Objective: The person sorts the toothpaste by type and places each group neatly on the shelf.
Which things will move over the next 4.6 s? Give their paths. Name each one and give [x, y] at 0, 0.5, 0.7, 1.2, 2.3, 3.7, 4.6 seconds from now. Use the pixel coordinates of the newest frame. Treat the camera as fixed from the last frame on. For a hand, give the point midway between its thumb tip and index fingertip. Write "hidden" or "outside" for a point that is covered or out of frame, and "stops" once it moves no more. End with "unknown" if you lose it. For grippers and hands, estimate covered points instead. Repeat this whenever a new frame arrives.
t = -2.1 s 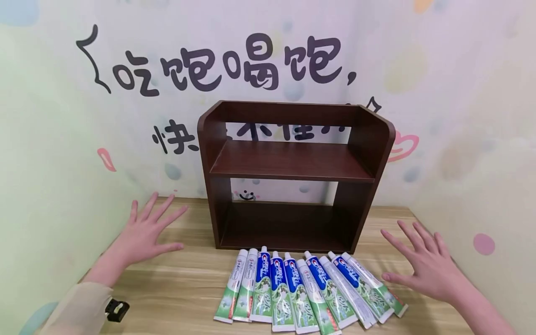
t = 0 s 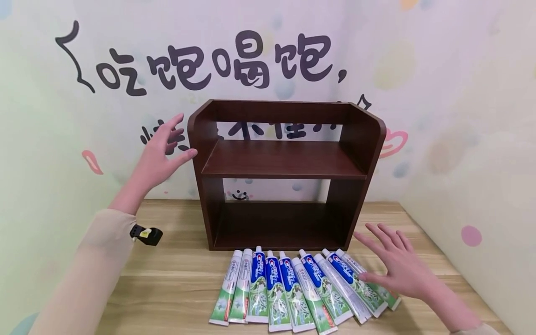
left hand: [190, 133] [197, 124] [198, 122] [201, 124] stops
right hand: [356, 254] [353, 258] [353, 258] [352, 256] [354, 263] [351, 268] [352, 268]

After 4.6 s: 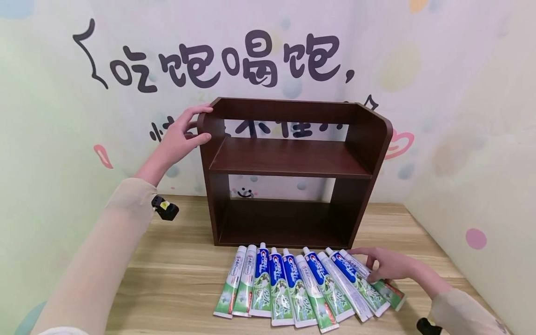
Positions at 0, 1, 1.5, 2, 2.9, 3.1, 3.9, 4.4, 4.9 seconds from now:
white and green toothpaste tube: [372, 277] [370, 267] [358, 253] [350, 240] [330, 208] [324, 200] [294, 167] [278, 150] [268, 143]
right hand: [356, 267] [354, 255] [342, 242] [335, 229] [321, 195] [313, 186] [286, 157] [273, 141] [265, 137]

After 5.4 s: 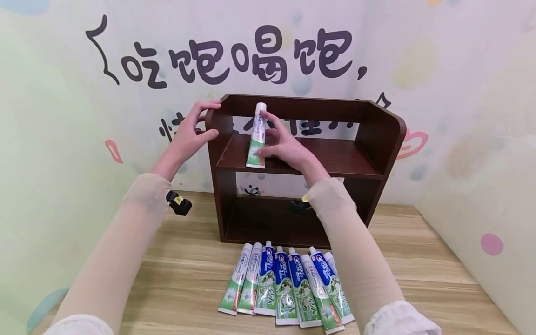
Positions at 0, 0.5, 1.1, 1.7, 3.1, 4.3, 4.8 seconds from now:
white and green toothpaste tube: [259, 136] [246, 130] [240, 135] [242, 139] [234, 147] stops
right hand: [258, 131] [248, 128] [242, 133] [242, 139] [234, 149] stops

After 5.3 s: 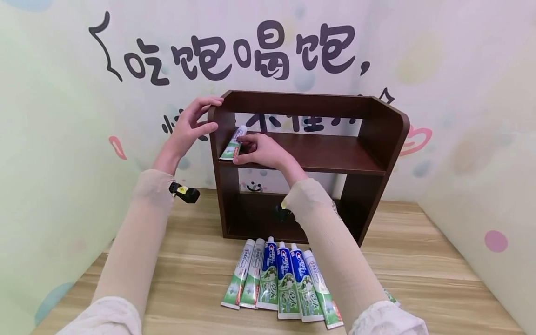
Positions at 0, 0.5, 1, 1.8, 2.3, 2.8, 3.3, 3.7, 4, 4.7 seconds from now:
right hand: [235, 149] [235, 150] [235, 149] [246, 153] [265, 164] [281, 174] [298, 184] [309, 192] [316, 199] [324, 218]

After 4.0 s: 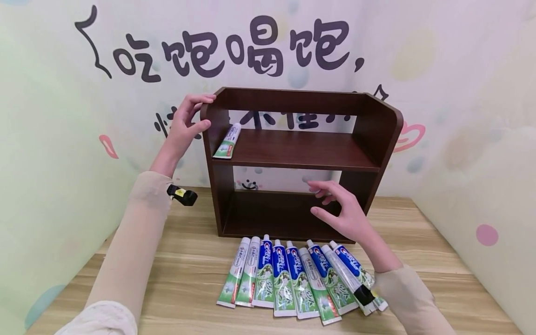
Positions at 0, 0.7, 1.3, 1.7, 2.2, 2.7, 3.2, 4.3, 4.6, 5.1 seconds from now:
right hand: [311, 197] [319, 216] [322, 234] [327, 244] [333, 254] [337, 264] [337, 271] [338, 275] [343, 274] [341, 271]

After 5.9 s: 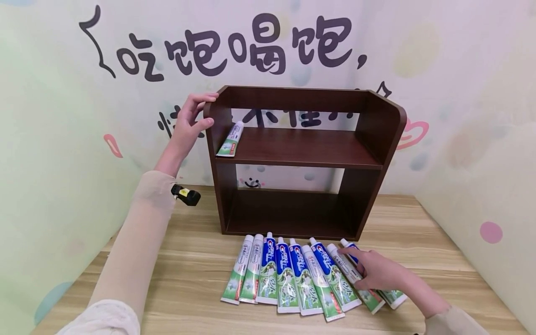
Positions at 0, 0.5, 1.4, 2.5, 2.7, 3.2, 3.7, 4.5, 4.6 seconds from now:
white and green toothpaste tube: [354, 277] [352, 278] [347, 270] [325, 236] [320, 225] [307, 193] [296, 161] [283, 133] [280, 129]
right hand: [344, 268] [346, 272] [343, 265] [324, 233] [319, 223] [308, 193] [296, 163] [283, 135] [281, 132]

